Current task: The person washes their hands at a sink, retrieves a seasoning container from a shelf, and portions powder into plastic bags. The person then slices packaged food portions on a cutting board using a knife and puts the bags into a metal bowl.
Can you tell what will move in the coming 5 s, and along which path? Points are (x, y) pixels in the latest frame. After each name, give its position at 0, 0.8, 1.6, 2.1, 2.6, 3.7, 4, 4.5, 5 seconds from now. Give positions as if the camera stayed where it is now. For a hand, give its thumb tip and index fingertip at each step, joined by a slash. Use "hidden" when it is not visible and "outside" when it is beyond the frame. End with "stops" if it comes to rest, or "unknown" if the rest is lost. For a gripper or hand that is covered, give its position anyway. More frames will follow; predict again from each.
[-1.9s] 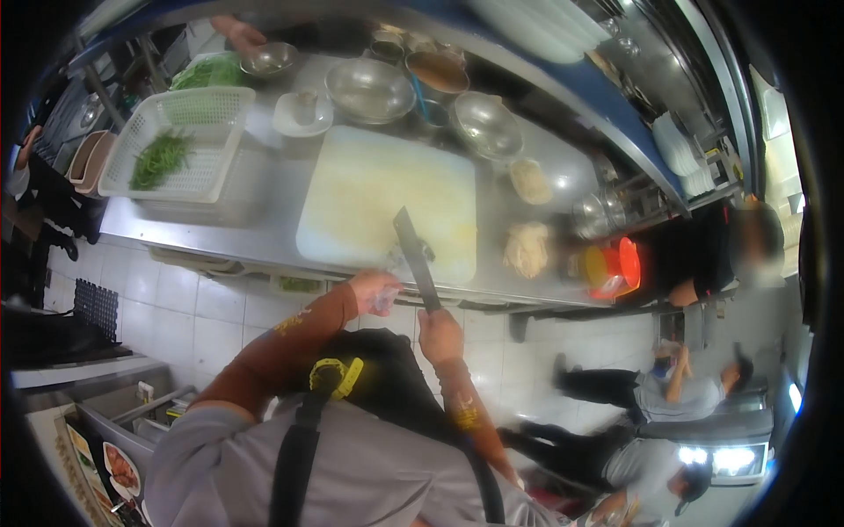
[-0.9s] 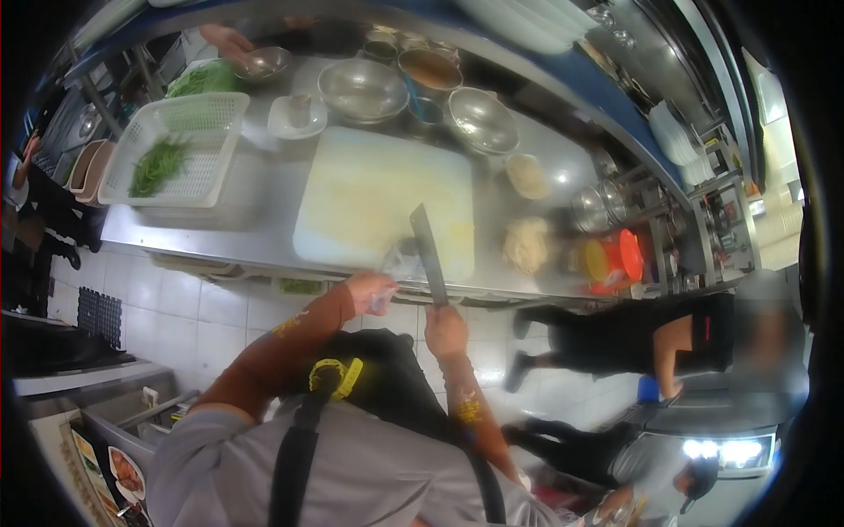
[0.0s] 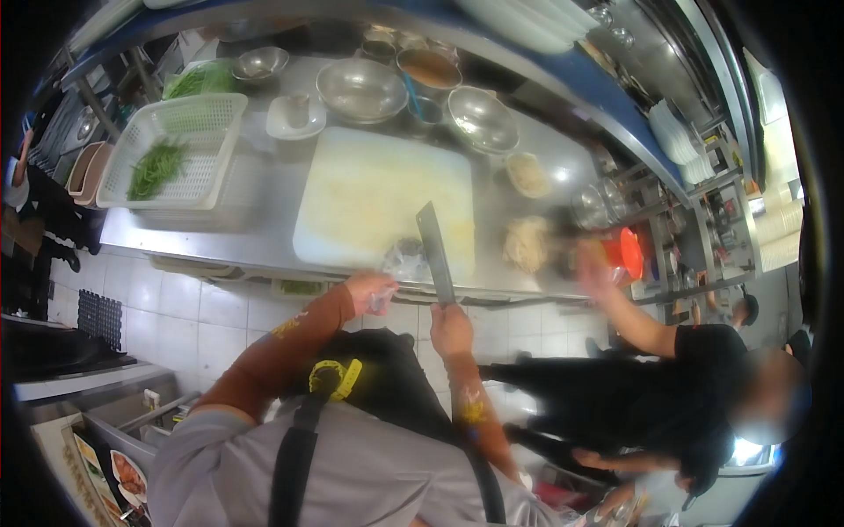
cleaver with wooden handle: (437, 256) (425, 258) (418, 260) (411, 263) (405, 266) (399, 271) (400, 269) stops
right hand: (437, 307)/(442, 313) (431, 310)/(437, 315) (425, 312)/(430, 317) (419, 315)/(424, 322) stops

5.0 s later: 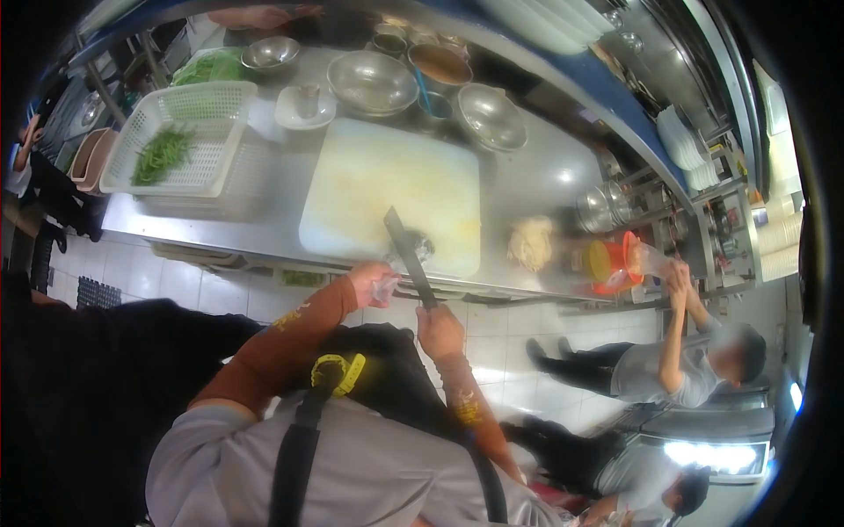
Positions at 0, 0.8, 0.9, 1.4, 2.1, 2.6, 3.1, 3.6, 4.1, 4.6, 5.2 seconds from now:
cleaver with wooden handle: (410, 258) (403, 263) (413, 258) (418, 256) (433, 250) (436, 247) (438, 250) (444, 251) (452, 248) (448, 246) (442, 246)
right hand: (421, 309)/(429, 315) (420, 313)/(425, 320) (421, 312)/(426, 318) (426, 310)/(434, 315) (432, 304)/(438, 309) (438, 299)/(443, 301) (440, 300)/(446, 308) (443, 302)/(449, 308) (444, 301)/(449, 311) (442, 299)/(445, 308) (438, 300)/(442, 307)

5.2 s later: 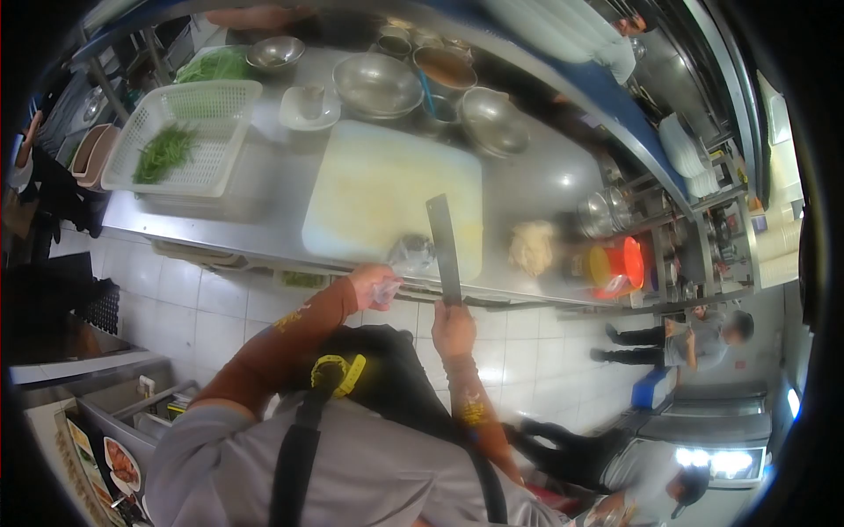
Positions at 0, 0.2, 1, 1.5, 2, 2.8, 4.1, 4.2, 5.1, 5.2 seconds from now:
cleaver with wooden handle: (444, 250) (438, 253) (427, 258) (416, 264) (410, 266) (405, 270) (420, 261) (420, 260) (417, 256) (424, 252)
left hand: (394, 271)/(401, 283) (394, 270)/(400, 283) (393, 270)/(401, 282) (393, 270)/(400, 282) (392, 270)/(400, 282) (394, 270)/(402, 281) (388, 260)/(374, 263) (383, 259)/(367, 259) (374, 257)/(365, 259) (375, 256)/(366, 257)
right hand: (439, 304)/(443, 310) (438, 305)/(442, 312) (431, 311)/(437, 319) (425, 315)/(431, 318) (422, 316)/(427, 322) (422, 320)/(427, 323) (427, 312)/(434, 316) stops

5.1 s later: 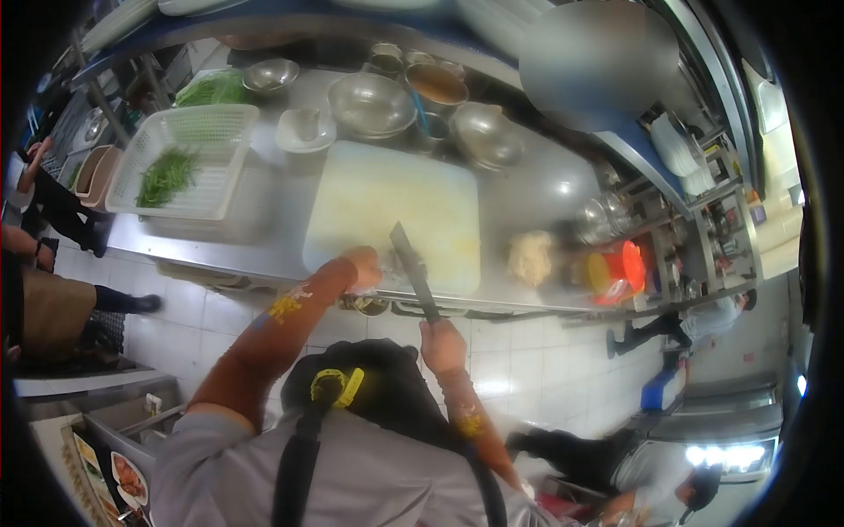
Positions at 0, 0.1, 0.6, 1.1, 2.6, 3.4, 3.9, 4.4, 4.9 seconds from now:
cleaver with wooden handle: (415, 273) (422, 268) (428, 270) (436, 272) (433, 269) (418, 278) (418, 277) (405, 283) (398, 283)
right hand: (425, 325)/(431, 330) (426, 323)/(433, 330) (434, 324)/(440, 326) (440, 322)/(446, 330) (438, 322)/(442, 332) (423, 330)/(430, 335) (422, 328)/(430, 333) (414, 329)/(417, 337) (408, 329)/(413, 335)

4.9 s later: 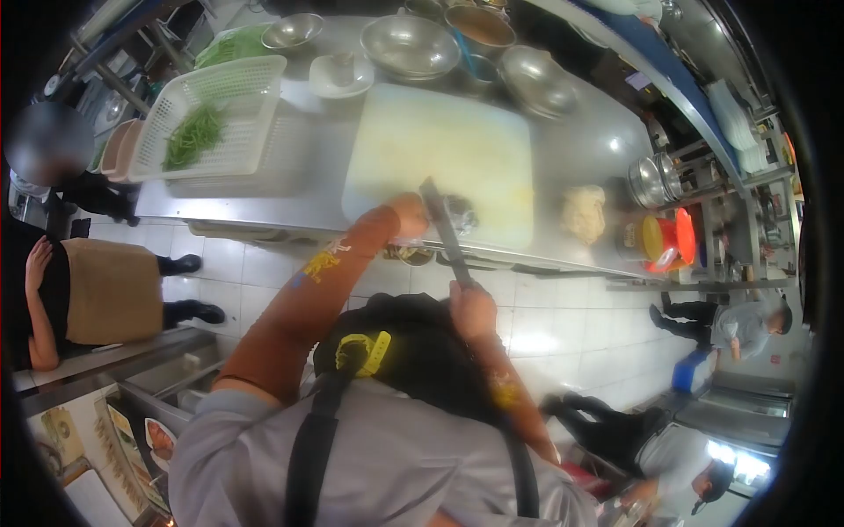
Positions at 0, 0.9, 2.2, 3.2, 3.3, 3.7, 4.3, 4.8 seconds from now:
cleaver with wooden handle: (446, 233) (458, 225) (471, 228) (495, 227) stops
right hand: (455, 284)/(461, 290) (465, 278)/(470, 284) (477, 283)/(482, 288) (493, 281)/(495, 293) stops

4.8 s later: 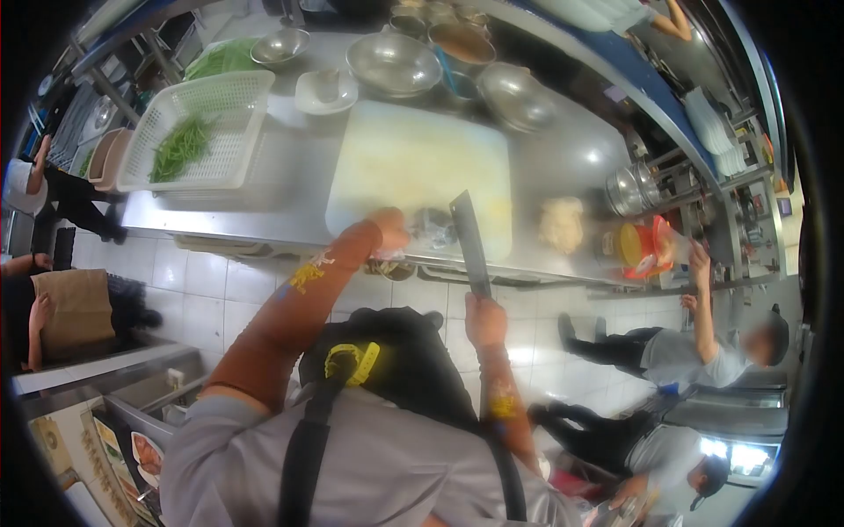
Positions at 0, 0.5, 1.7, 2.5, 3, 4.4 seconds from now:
cleaver with wooden handle: (471, 244) (473, 242) (450, 242) (435, 251) (432, 254) (515, 243)
clear plastic bag with dark contents: (429, 229) (429, 230) (425, 229) (431, 230) (431, 229) (456, 251)
left hand: (403, 238)/(392, 242) (402, 239)/(394, 243) (406, 238)/(392, 241) (403, 239)/(394, 241) (406, 239)/(395, 244) (455, 260)/(453, 258)
right hand: (472, 293)/(474, 308) (473, 293)/(477, 309) (458, 293)/(464, 303) (446, 299)/(449, 305) (444, 302)/(446, 308) (525, 288)/(529, 281)

